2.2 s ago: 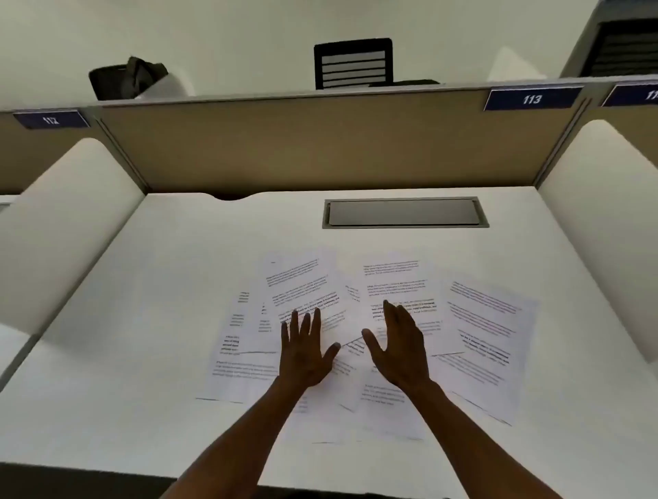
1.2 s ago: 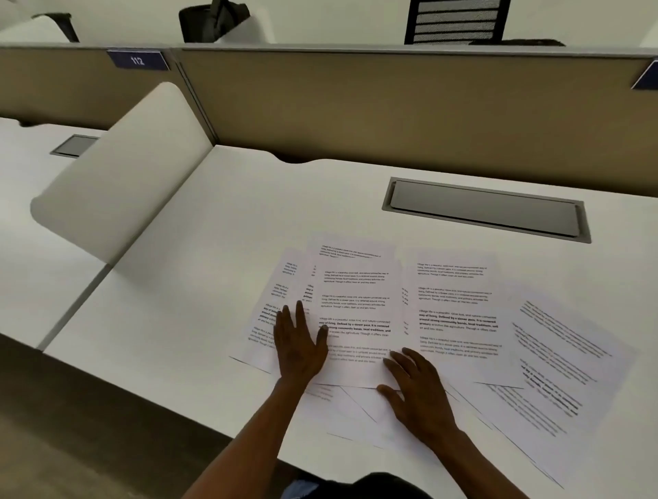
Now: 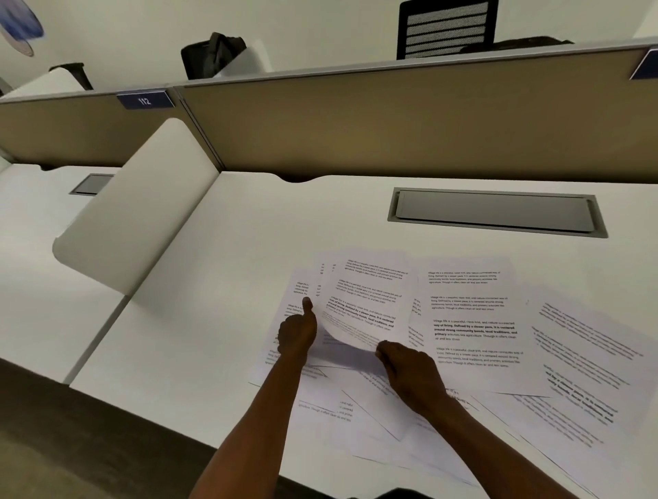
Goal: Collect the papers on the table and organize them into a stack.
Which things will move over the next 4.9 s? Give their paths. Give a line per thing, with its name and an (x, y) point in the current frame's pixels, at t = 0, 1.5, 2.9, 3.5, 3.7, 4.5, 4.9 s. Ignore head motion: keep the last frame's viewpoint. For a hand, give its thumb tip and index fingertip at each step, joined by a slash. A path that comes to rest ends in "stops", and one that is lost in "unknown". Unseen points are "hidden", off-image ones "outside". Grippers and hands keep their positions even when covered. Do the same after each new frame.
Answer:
stack of printed papers: (365, 303) (383, 298) (480, 334) (496, 337) (503, 336) (427, 356) (407, 359)
printed paper sheet: (375, 396) (375, 396) (375, 396) (406, 346) (395, 345) (389, 299) hidden
left hand: (304, 298)/(311, 324) (368, 298)/(371, 280) (454, 332)/(427, 317) (389, 329)/(366, 307) (381, 343)/(347, 316) (377, 319)/(371, 316) (387, 337)/(379, 319)
right hand: (383, 357)/(383, 358) (409, 314)/(395, 314) (506, 324)/(531, 322) (526, 334)/(541, 310) (533, 342)/(540, 320) (455, 361)/(467, 341) (431, 356)/(446, 337)

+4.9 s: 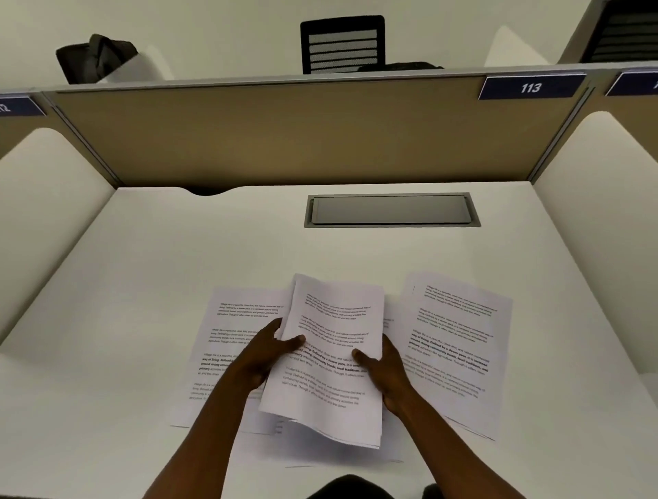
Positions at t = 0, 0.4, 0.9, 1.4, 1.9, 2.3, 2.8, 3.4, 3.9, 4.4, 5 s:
stack of printed papers: (329, 357) (328, 357) (373, 328) (464, 349) (472, 362) (461, 361) (463, 361) (471, 368) (477, 353) (412, 365) (389, 377)
printed paper sheet: (452, 350) (452, 350) (452, 350) (452, 350) (439, 282) hidden hidden hidden hidden hidden hidden
printed paper sheet: hidden hidden (352, 369) (352, 369) (352, 369) (352, 369) (352, 369) (352, 369) (352, 369) (352, 369) (333, 353)
left hand: (308, 340)/(300, 323) (306, 345)/(310, 327) (350, 319)/(356, 299) (407, 319)/(399, 310) (426, 315)/(409, 284) (444, 314)/(417, 278) (453, 294)/(431, 287) (453, 330)/(431, 300) (435, 334)/(419, 285) (354, 335)/(336, 302) (341, 379)/(315, 351)
right hand: (351, 350)/(363, 330) (352, 350)/(359, 332) (403, 333)/(389, 324) (497, 360)/(509, 339) (503, 369)/(524, 365) (489, 367)/(521, 361) (488, 368)/(518, 362) (487, 368)/(514, 362) (517, 345)/(517, 342) (443, 355)/(448, 327) (416, 368)/(431, 347)

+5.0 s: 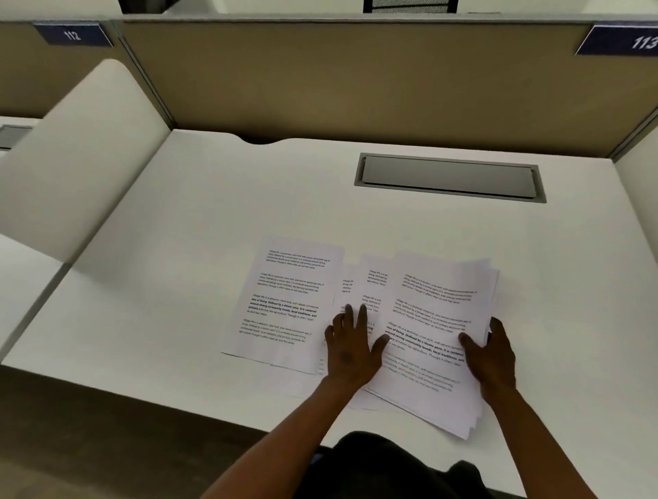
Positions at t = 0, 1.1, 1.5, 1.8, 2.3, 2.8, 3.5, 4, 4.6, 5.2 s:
stack of printed papers: (430, 340) (417, 338) (437, 346) (453, 348) (501, 333) (478, 339) (461, 339) (443, 344) (471, 332) (478, 344)
printed paper sheet: (376, 309) (382, 281) hidden hidden hidden hidden hidden hidden hidden hidden
printed paper sheet: hidden hidden (376, 289) (383, 320) (401, 326) (396, 314) (391, 303) hidden hidden hidden
left hand: (384, 334)/(359, 305) (388, 303)/(374, 287) (406, 334)/(387, 291) (382, 321)/(364, 296) (393, 333)/(356, 288) (398, 328)/(352, 287) (391, 316)/(368, 286) (412, 335)/(400, 305) (441, 318)/(444, 279) (353, 321)/(338, 303)
right hand: (460, 334)/(478, 316) (446, 329)/(456, 314) (457, 336)/(472, 314) (479, 338)/(495, 308) (536, 344)/(547, 315) (512, 351)/(517, 323) (496, 343)/(503, 315) (471, 339)/(480, 315) (505, 327)/(485, 322) (510, 336)/(523, 311)

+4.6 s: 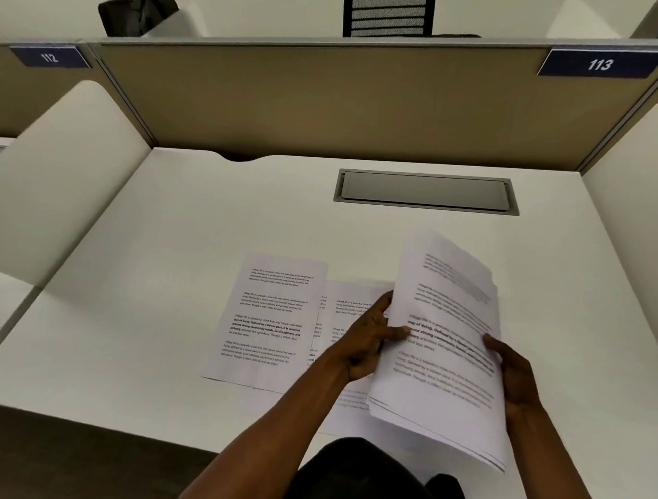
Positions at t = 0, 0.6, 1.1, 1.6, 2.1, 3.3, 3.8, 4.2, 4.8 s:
stack of printed papers: (444, 348) (455, 358) (425, 361) (412, 360) (410, 366) (313, 340) (295, 339) (290, 341) (275, 332)
printed paper sheet: (267, 320) (267, 320) (267, 320) (277, 329) (278, 331) (278, 331) (246, 303) (245, 299) hidden
printed paper sheet: (355, 324) (355, 324) (348, 342) (344, 330) hidden hidden hidden hidden hidden
left hand: (413, 335)/(416, 296) (330, 339)/(315, 321) (353, 367)/(330, 317) (345, 363)/(324, 304) (375, 345)/(369, 325) (274, 320)/(269, 299) (244, 327)/(217, 306) (242, 324)/(217, 298) (248, 315)/(245, 300)
right hand: (478, 341)/(460, 336) (485, 350)/(498, 324) (456, 357)/(465, 329) (443, 356)/(455, 329) (442, 364)/(446, 339) (344, 332)/(353, 304) (317, 338)/(336, 310) (318, 335)/(339, 309) (304, 327)/(316, 306)

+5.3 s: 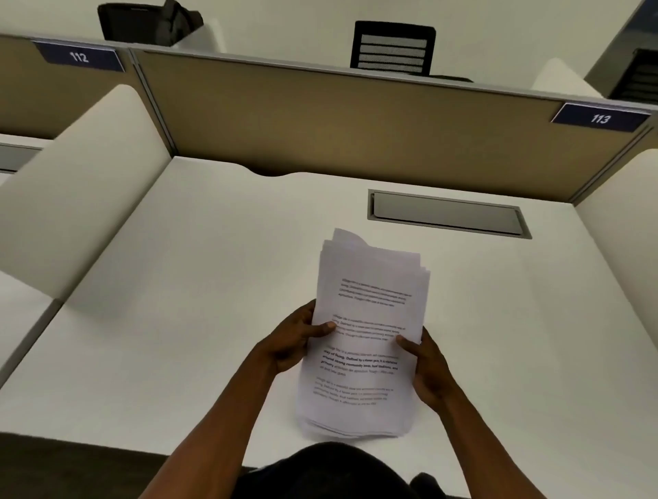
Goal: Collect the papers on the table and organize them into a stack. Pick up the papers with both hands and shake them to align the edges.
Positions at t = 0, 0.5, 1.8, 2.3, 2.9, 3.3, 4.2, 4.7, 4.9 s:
stack of printed papers: (364, 340) (401, 357) (369, 362) (388, 341) (405, 286) (401, 295) (410, 302) (413, 298) (420, 293)
left hand: (336, 323)/(340, 302) (386, 336)/(394, 322) (345, 333)/(322, 317) (358, 324)/(357, 295) (360, 297)/(365, 279) (362, 307)/(365, 293) (374, 305)/(368, 287) (370, 311)/(371, 296) (367, 304)/(375, 293)
right hand: (395, 338)/(396, 319) (433, 346)/(411, 345) (397, 350)/(406, 340) (410, 346)/(425, 333) (439, 298)/(446, 288) (428, 314)/(433, 306) (444, 315)/(450, 297) (441, 325)/(450, 305) (451, 319)/(459, 300)

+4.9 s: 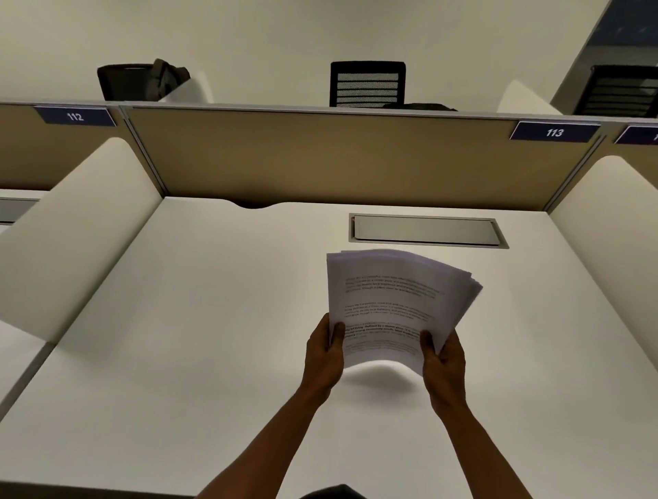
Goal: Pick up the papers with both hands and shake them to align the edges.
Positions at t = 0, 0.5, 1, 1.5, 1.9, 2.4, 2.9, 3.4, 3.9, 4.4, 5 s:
stack of printed papers: (391, 309) (391, 317) (382, 307) (371, 322) (372, 325) (372, 337) (375, 340) (410, 304) (368, 321) stops
left hand: (340, 323)/(348, 312) (346, 339)/(351, 325) (340, 281)/(307, 235) (311, 290)/(315, 287) (309, 303)/(314, 297) (315, 326)/(317, 319) (320, 341)/(320, 333) (351, 298)/(340, 248) (334, 303)/(344, 296) (326, 306)/(330, 293) (324, 316)/(332, 303)
right hand: (422, 332)/(429, 313) (414, 345)/(423, 328) (436, 318)/(427, 310) (455, 319)/(449, 295) (423, 329)/(427, 306) (419, 349)/(427, 332) (418, 357)/(427, 340) (447, 288)/(436, 283) (408, 300)/(407, 283) (412, 309)/(412, 299) (413, 325)/(412, 319)

